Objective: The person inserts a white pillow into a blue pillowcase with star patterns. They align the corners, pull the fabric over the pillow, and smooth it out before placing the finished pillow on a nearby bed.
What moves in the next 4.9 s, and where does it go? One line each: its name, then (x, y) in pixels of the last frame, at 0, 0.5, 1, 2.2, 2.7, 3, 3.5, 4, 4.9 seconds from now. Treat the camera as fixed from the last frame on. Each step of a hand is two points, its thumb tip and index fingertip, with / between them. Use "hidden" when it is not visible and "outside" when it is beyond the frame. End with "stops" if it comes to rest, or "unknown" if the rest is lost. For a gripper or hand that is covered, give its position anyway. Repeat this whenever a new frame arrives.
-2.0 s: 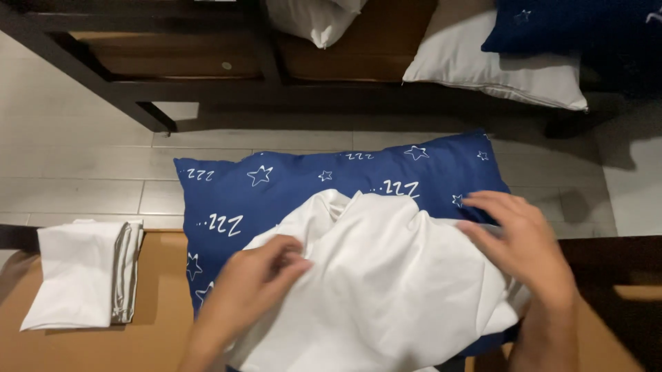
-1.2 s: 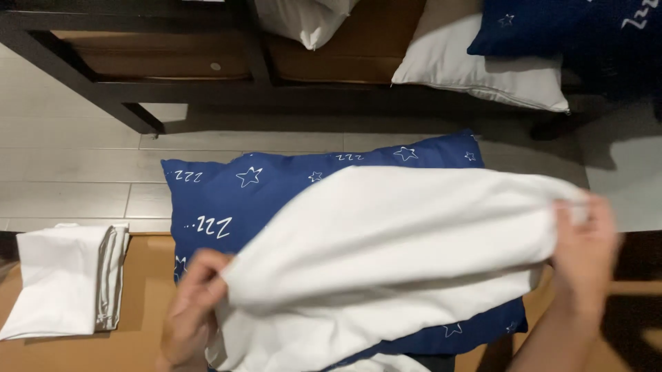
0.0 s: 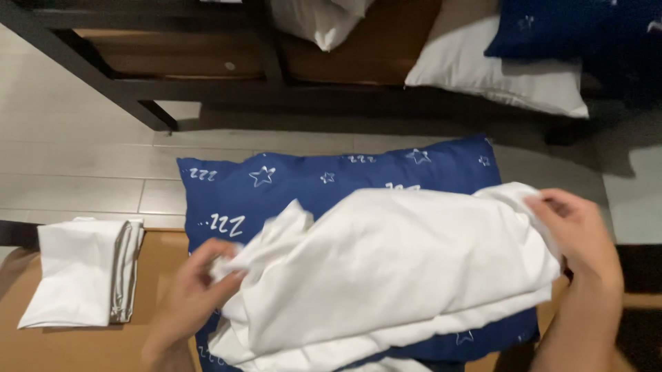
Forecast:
white zippered pillowcase: (391, 271) (389, 273) (371, 189) (345, 217) (392, 186) (362, 119) (392, 184) (382, 199) (380, 197)
left hand: (243, 279)/(238, 263) (250, 298)/(252, 264) (88, 189)/(76, 168) (93, 151)/(103, 137) unknown
right hand: (530, 203)/(527, 200) (550, 200)/(544, 195) outside (584, 121)/(585, 126) outside outside (658, 164)/outside (357, 288)/(358, 271) (357, 274)/(363, 261)

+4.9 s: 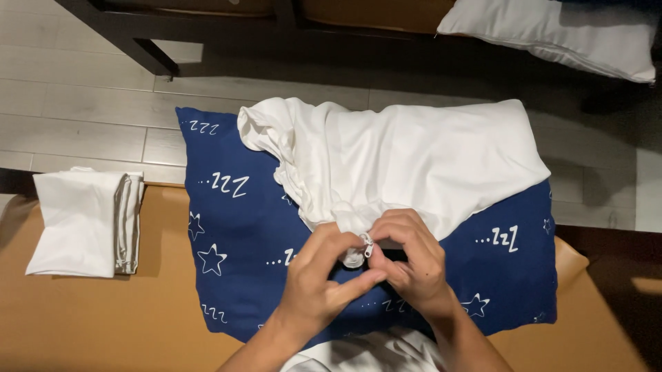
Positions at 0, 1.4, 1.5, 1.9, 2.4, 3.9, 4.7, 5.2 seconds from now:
left hand: (378, 273)/(357, 240) (360, 251)/(364, 246) (365, 255)/(364, 250) (367, 261)/(365, 262) (354, 251)/(349, 257) (356, 259)/(357, 259) (367, 263)/(373, 258) (367, 255)/(369, 248)
right hand: (364, 249)/(372, 236) (366, 257)/(374, 245) (367, 255)/(371, 243) (375, 255)/(379, 247) (414, 257)/(419, 253) (370, 257)/(366, 244) (378, 248)/(375, 249) (369, 255)/(367, 245)

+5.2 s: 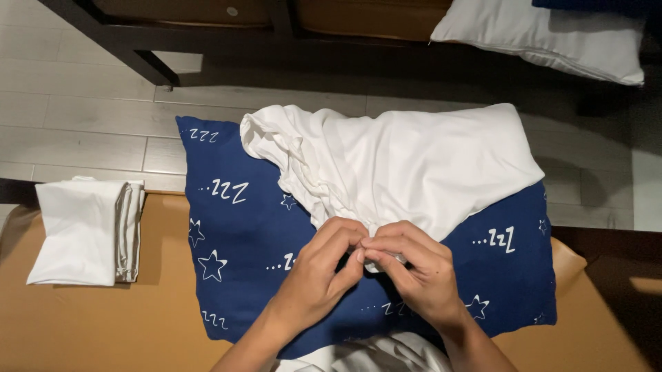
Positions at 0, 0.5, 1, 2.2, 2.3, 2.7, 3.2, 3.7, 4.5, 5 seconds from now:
white zippered pillowcase: (396, 166) (397, 168) (397, 171) (395, 171) (394, 170) (406, 171) (405, 170) (384, 163) (370, 169) (372, 173)
left hand: (364, 258)/(366, 250) (359, 260)/(356, 255) (352, 256)/(346, 251) (333, 227)/(335, 221) (334, 234)/(338, 227) (308, 184)/(302, 157) (252, 138)/(240, 112) (173, 131)/(173, 119) (324, 258)/(322, 252) (296, 235)/(295, 229)
right hand: (366, 258)/(364, 248) (375, 266)/(377, 247) (377, 273)/(373, 259) (371, 269)/(372, 265) (364, 278)/(376, 260) (370, 241)/(367, 229) (379, 247)/(373, 230) (366, 256)/(362, 240) (343, 265)/(343, 263) (335, 281)/(347, 267)

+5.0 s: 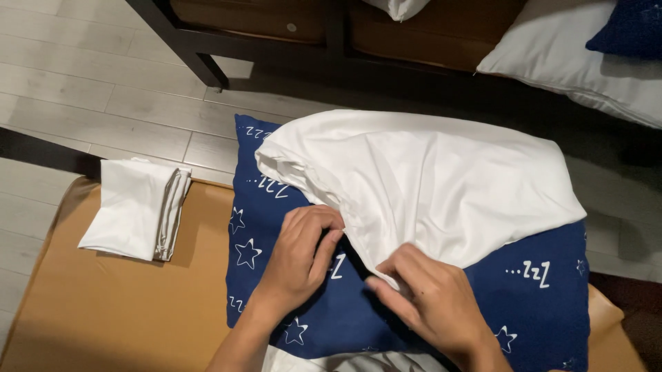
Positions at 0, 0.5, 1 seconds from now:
left hand: (340, 235)/(340, 230) (338, 230)/(337, 229) (296, 190)/(298, 185)
right hand: (370, 285)/(383, 273) (353, 251)/(364, 251) (360, 258)/(374, 264)

